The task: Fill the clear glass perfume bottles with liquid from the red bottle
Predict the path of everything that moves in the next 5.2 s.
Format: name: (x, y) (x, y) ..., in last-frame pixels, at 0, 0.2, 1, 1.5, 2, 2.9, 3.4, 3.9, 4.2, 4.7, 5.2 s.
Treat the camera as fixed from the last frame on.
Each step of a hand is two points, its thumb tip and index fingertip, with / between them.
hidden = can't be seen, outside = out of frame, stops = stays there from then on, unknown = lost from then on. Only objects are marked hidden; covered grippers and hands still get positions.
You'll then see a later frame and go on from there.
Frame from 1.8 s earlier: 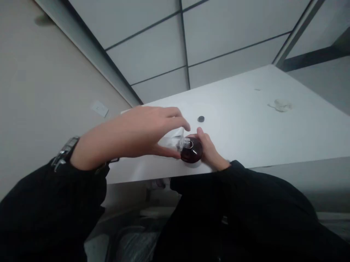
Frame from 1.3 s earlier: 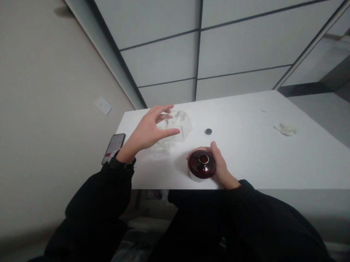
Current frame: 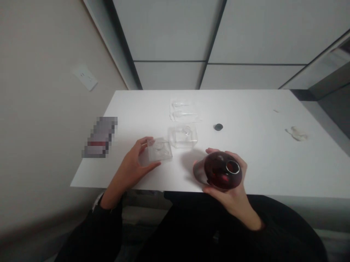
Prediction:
dark red bottle: (220, 170) (220, 169) (212, 165) (208, 162) (209, 161) (208, 161) (207, 161) (209, 161) (208, 160) (212, 159) (214, 159)
clear square glass perfume bottle: (159, 150) (171, 160) (183, 167) (184, 168) stops
left hand: (162, 162)/(154, 141) (170, 173)/(162, 148) (179, 182)/(173, 155) (180, 184)/(174, 154) (180, 183)/(175, 154) (181, 183)/(175, 154) (181, 184)/(175, 154) (180, 184)/(174, 154) (180, 183)/(174, 155) (181, 184)/(173, 151) (181, 184)/(172, 149)
right hand: (203, 191)/(224, 155) (198, 183)/(224, 156) (211, 170)/(212, 146) (213, 163)/(207, 142) (218, 162)/(206, 143) (221, 161)/(202, 145) (221, 160)/(203, 147) (223, 161)/(204, 146) (218, 160)/(205, 145) (221, 160)/(206, 146) (225, 159)/(206, 145)

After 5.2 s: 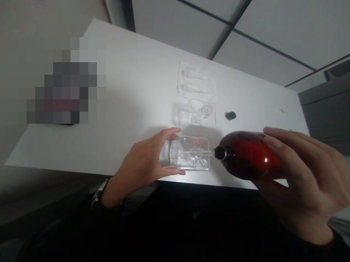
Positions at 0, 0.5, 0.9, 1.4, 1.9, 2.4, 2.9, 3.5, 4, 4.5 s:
dark red bottle: (250, 156) (255, 156) (256, 157) (260, 157) (260, 158) (265, 157) (266, 157) (267, 157) (256, 156) (267, 154)
clear square glass perfume bottle: (188, 153) (188, 154) (187, 155) (188, 155) (188, 155) (189, 155) (189, 155) (189, 155) (188, 154) (158, 137)
left hand: (182, 174)/(178, 131) (181, 172)/(177, 131) (179, 170)/(177, 131) (178, 171)/(177, 132) (179, 171)/(177, 131) (180, 172)/(178, 132) (179, 172)/(177, 131) (180, 171)/(178, 132) (181, 171)/(179, 137) (156, 155)/(148, 122)
right hand: (251, 155)/(269, 138) (259, 157)/(274, 140) (267, 160)/(281, 141) (271, 159)/(279, 142) (270, 159)/(286, 139) (268, 157)/(288, 142) (268, 158)/(284, 141) (267, 161)/(289, 140) (238, 158)/(284, 129) (236, 160)/(291, 134)

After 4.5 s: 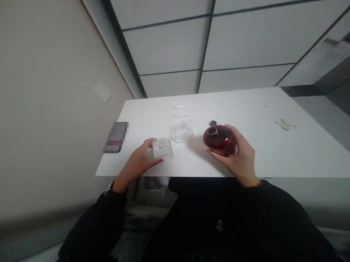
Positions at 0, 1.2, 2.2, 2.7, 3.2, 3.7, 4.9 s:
dark red bottle: (220, 140) (234, 141) (212, 142) (212, 141) (213, 140) (214, 139) (217, 135)
clear square glass perfume bottle: (182, 132) (182, 132) (193, 149) stops
clear square glass perfume bottle: (162, 148) (173, 134) (175, 149) stops
left hand: (162, 158)/(155, 141) (182, 142)/(179, 125) (185, 160)/(177, 129) stops
right hand: (207, 150)/(224, 126) (221, 147)/(237, 126) (213, 146)/(207, 128) (214, 145)/(206, 131) (214, 142)/(206, 130) (216, 141)/(206, 129) (225, 138)/(205, 124)

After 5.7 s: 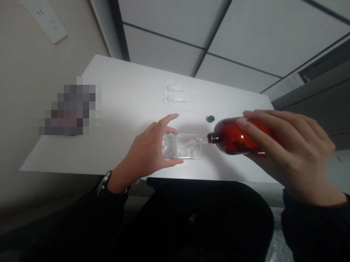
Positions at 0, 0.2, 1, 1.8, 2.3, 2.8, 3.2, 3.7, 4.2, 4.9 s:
dark red bottle: (241, 136) (241, 136) (244, 134) (247, 133) (240, 135) (235, 134) (232, 134) (227, 135) (223, 136) (222, 136)
right hand: (241, 137)/(239, 117) (239, 137)/(238, 119) (246, 136)/(245, 119) (249, 136)/(241, 116) (240, 134)/(228, 120) (237, 133)/(222, 122) (235, 133)/(217, 120) (235, 134)/(210, 125) (233, 132)/(205, 126) (230, 134)/(197, 130)

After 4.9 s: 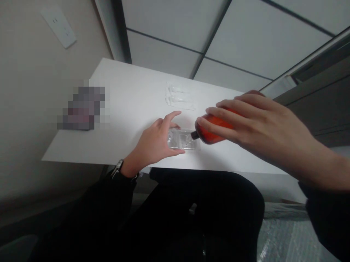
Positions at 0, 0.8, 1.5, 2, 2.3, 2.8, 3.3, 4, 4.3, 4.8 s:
dark red bottle: (219, 126) (222, 128) (207, 115) stops
clear square glass perfume bottle: (188, 140) (186, 116) stops
clear square glass perfume bottle: (173, 138) (170, 134) (166, 110) (163, 115) stops
small black bottle cap: (208, 116) (208, 116) (208, 116) (219, 111) (227, 107) (228, 97) (222, 100) (221, 103) stops
left hand: (181, 151)/(180, 114) (181, 149)/(178, 111) (181, 122)/(174, 82) (150, 86)/(145, 84) (151, 89)/(147, 87) (152, 93)/(149, 88) (152, 95)/(149, 89) (153, 95)/(148, 89) (154, 95)/(149, 89) (173, 82)/(171, 83)
right hand: (225, 123)/(198, 122) (208, 140)/(228, 113) (229, 115)/(233, 103) unknown

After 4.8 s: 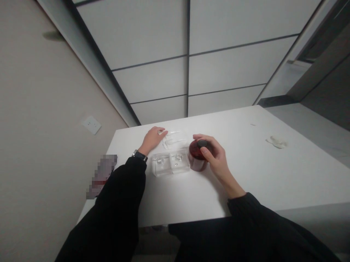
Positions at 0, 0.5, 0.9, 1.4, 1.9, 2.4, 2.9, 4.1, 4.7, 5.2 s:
white spray pump with tube: (170, 133) (145, 130) (144, 153) (155, 159) (158, 158) stops
left hand: (166, 132)/(165, 132) (144, 132)/(143, 126) (145, 154)/(148, 145) (163, 165)/(159, 147) (164, 159)/(161, 155) (162, 162)/(164, 155) (170, 168)/(160, 153) (170, 168)/(164, 156) (164, 162)/(160, 156) (164, 163)/(163, 156)

